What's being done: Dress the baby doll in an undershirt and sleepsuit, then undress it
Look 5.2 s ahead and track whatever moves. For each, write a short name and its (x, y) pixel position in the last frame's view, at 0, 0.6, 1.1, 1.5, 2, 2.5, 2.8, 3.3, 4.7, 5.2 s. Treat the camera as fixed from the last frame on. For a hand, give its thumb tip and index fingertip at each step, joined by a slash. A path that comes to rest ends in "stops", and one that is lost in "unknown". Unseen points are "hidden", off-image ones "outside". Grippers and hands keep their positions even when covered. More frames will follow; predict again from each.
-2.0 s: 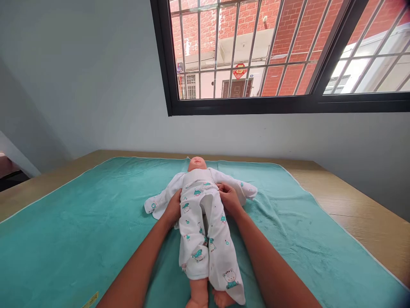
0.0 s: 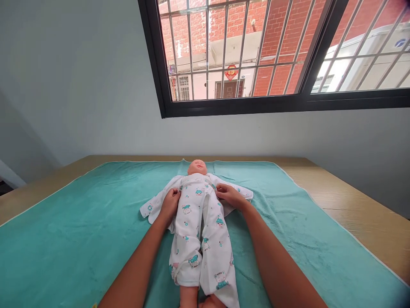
white printed baby pants: (201, 234) (201, 221) (203, 212) (207, 211) (211, 213) (208, 214) (210, 214) (202, 214) (205, 217) (200, 218)
left hand: (184, 190)/(183, 193) (187, 197)/(185, 195) (191, 195)/(189, 191) (195, 203)/(197, 193) (196, 205)/(198, 193) (194, 196)/(192, 191) (196, 198)/(193, 192) (188, 197)/(189, 194) (187, 194)/(187, 188) (180, 188)/(183, 189)
right hand: (215, 195)/(216, 194) (221, 202)/(218, 193) (215, 197)/(218, 194) (216, 190)/(220, 194) (218, 187)/(224, 191) (217, 186)/(221, 191) (217, 185)/(219, 190) (211, 200)/(208, 194) (213, 190)/(212, 189) unknown

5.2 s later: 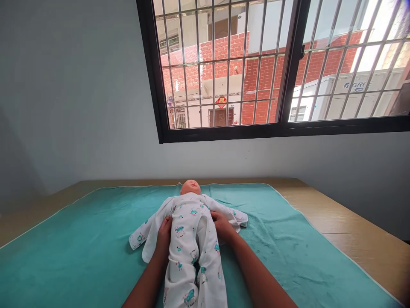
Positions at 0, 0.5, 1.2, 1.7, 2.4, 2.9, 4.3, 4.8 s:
baby doll: (190, 217) (191, 217) (194, 219) (193, 220) (193, 220) (192, 220) (191, 226) (193, 225)
white printed baby pants: (194, 251) (195, 249) (200, 251) (200, 252) (201, 257) (202, 259) (203, 265) (207, 264)
left hand: (174, 216)/(177, 217) (178, 218)/(179, 218) (179, 220)/(180, 218) (177, 213)/(179, 212) (175, 213)/(174, 215) (179, 214)/(180, 220) (179, 215)/(181, 222) (186, 216)/(182, 216)

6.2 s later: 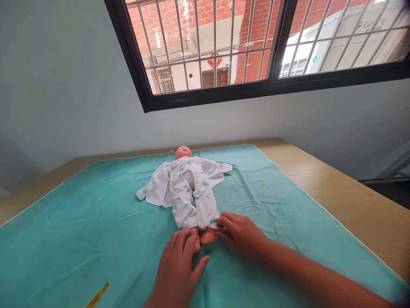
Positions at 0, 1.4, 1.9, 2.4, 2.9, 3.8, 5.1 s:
white printed baby pants: (193, 196) (192, 202) (192, 204) (194, 202) (195, 201) (194, 204) (191, 203)
left hand: (201, 253)/(198, 235) (173, 260)/(179, 255) (184, 266)/(187, 268) (209, 229)/(207, 229) (212, 230)/(219, 225) (198, 254)/(210, 233) (191, 163)/(187, 162)
right hand: (218, 232)/(220, 230) (219, 243)/(225, 245) (222, 233)/(219, 236) (224, 226)/(227, 235) (222, 241)/(219, 232) (220, 236)/(227, 243) (202, 169)/(201, 170)

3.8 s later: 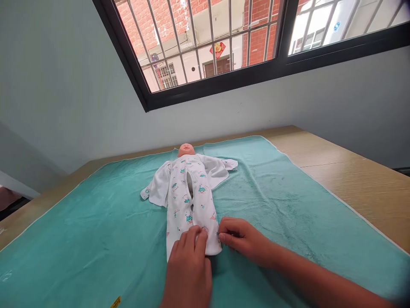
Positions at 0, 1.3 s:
left hand: (196, 256)/(209, 234) (191, 160)/(187, 160)
right hand: (219, 237)/(228, 245) (204, 166)/(203, 166)

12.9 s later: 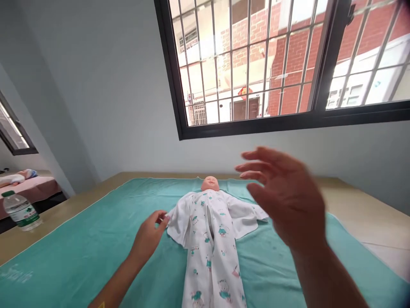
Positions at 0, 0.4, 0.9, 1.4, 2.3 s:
white printed baby pants: (212, 252) (212, 252) (206, 250) (210, 266) (210, 257)
white baby undershirt: (211, 206) (209, 204) (202, 207) (205, 209) (209, 205)
left hand: (169, 215)/(169, 217) (176, 221)/(173, 224) (175, 218)/(178, 218) (174, 220)/(177, 218) (181, 205)/(183, 206)

